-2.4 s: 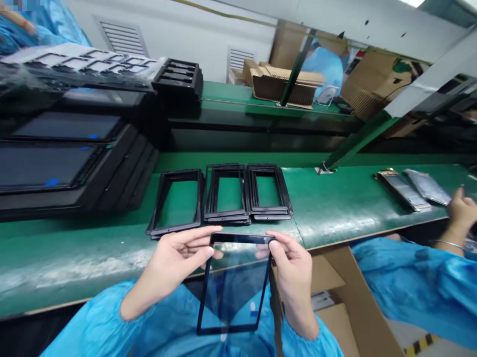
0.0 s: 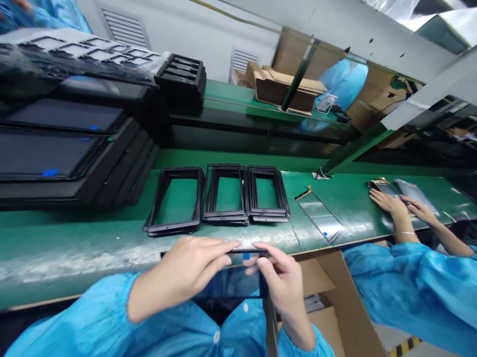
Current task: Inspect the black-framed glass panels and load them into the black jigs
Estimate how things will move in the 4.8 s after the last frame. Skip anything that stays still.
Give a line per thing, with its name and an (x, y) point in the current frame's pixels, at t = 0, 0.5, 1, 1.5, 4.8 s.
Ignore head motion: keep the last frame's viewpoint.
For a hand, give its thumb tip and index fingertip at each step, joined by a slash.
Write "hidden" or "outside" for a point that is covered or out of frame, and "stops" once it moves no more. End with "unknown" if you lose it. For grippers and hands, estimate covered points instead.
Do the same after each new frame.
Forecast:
black-framed glass panel: (227, 275) (229, 277) (235, 278) (230, 257) hidden
left hand: (228, 253)/(242, 245) (222, 242)/(228, 235) (231, 266)/(242, 233) (202, 230)/(200, 215) outside
right hand: (259, 254)/(252, 243) (274, 237)/(259, 249) (245, 246)/(239, 247) (275, 242)/(271, 234) (218, 257)/(216, 248)

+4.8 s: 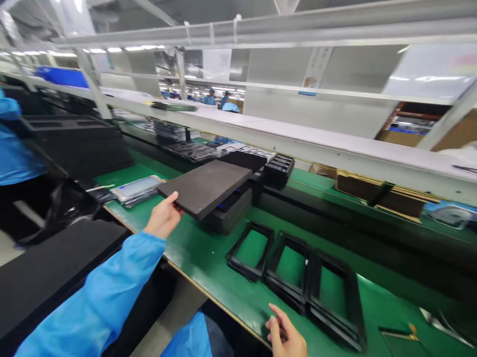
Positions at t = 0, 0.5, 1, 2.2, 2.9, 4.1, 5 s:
black foam tray: (206, 185) (221, 190) stops
black-framed glass panel: (406, 346) outside outside (305, 356) (305, 336) (306, 337) (311, 340)
black plastic jig frame: (251, 248) (251, 248) (256, 241) (291, 351) outside outside outside

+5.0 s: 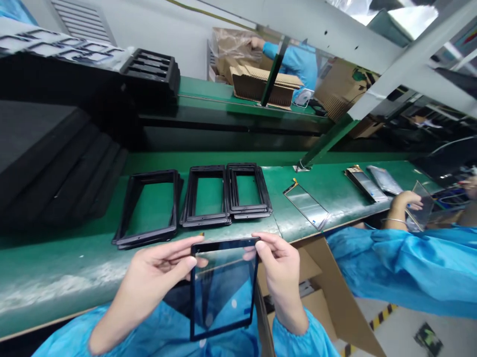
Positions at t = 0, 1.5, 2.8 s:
black-framed glass panel: (224, 288) (217, 273) (222, 284)
black plastic jig frame: (224, 288) (218, 273) (222, 284)
left hand: (198, 254)/(202, 239) (198, 247)/(200, 222) (213, 258)/(219, 233)
right hand: (257, 239)/(253, 237) (256, 250)/(252, 245) (247, 244)/(236, 258)

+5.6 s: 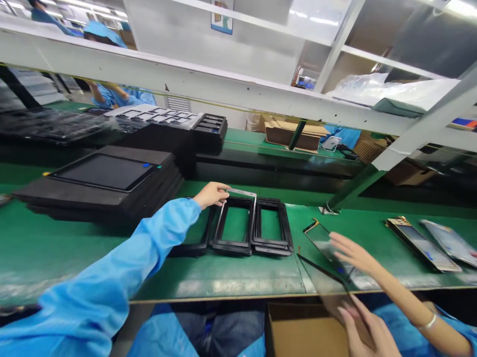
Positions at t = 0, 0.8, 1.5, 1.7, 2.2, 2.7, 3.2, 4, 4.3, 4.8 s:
black-framed glass panel: (333, 296) (248, 294) (243, 288) (243, 288) (243, 284) (244, 282) (243, 282) (239, 284) stops
black plastic jig frame: (235, 219) (235, 283) (243, 292) (245, 292) (243, 287) (244, 287) (239, 288) stops
left hand: (232, 193)/(231, 190) (221, 249)/(226, 232) (224, 255)/(228, 238) (225, 255)/(228, 237) (224, 252)/(227, 235) (224, 253)/(226, 236) (223, 251)/(226, 236) (218, 254)/(221, 238) stops
right hand: (338, 303)/(350, 289) (264, 286)/(273, 267) (261, 288)/(271, 270) (261, 288)/(271, 269) (260, 288)/(270, 269) (261, 286)/(270, 265) (261, 284)/(268, 262) (258, 285)/(266, 268) stops

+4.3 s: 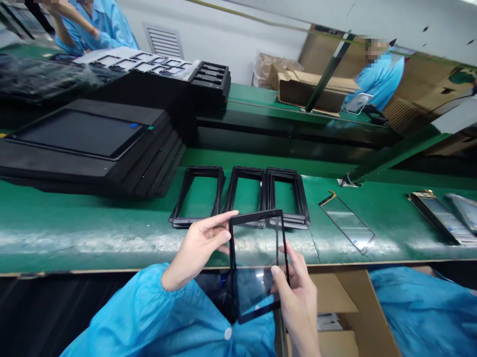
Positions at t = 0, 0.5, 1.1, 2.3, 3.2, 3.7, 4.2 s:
black-framed glass panel: (260, 266) (259, 265) (257, 276) (263, 294) (257, 266) (250, 278) (249, 276)
black plastic jig frame: (256, 264) (256, 263) (257, 276) (263, 294) (257, 266) (250, 278) (249, 276)
left hand: (234, 231)/(236, 212) (235, 230)/(235, 210) (238, 240)/(242, 222) (252, 269)/(269, 235) (233, 238)/(227, 222) (254, 250)/(263, 250) (250, 239)/(258, 236)
right hand: (276, 262)/(283, 242) (275, 263)/(281, 242) (298, 247)/(296, 229) (272, 256)/(270, 235) (312, 250)/(298, 248) (294, 260)/(288, 254) (299, 246)/(281, 243)

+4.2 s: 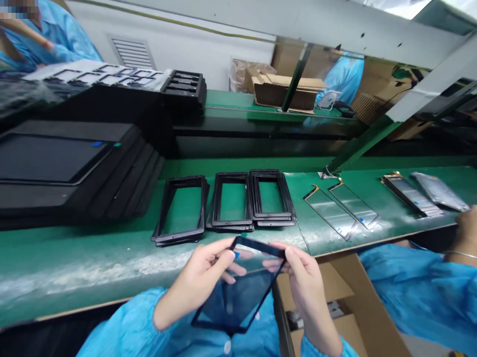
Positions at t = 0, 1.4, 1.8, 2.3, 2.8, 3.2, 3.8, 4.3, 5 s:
black-framed glass panel: (238, 285) (255, 278) (272, 248) (269, 254) (269, 254) (265, 255) (257, 269) (266, 247) (266, 258)
black plastic jig frame: (238, 285) (255, 278) (272, 248) (269, 254) (269, 254) (265, 255) (257, 269) (266, 247) (266, 258)
left hand: (236, 247)/(245, 241) (230, 254)/(230, 246) (250, 263)/(251, 246) (248, 270)/(251, 256) (248, 298)/(254, 251) (241, 296)/(250, 252) (246, 259)/(249, 223) (232, 247)/(242, 239) (225, 244)/(233, 240)
right hand: (284, 245)/(269, 245) (301, 252)/(295, 237) (281, 247)/(293, 227) (282, 252)/(295, 228) (281, 249)/(295, 228) (279, 248)/(295, 228) (273, 257)/(285, 234) (278, 250)/(287, 236) (272, 267)/(272, 256)

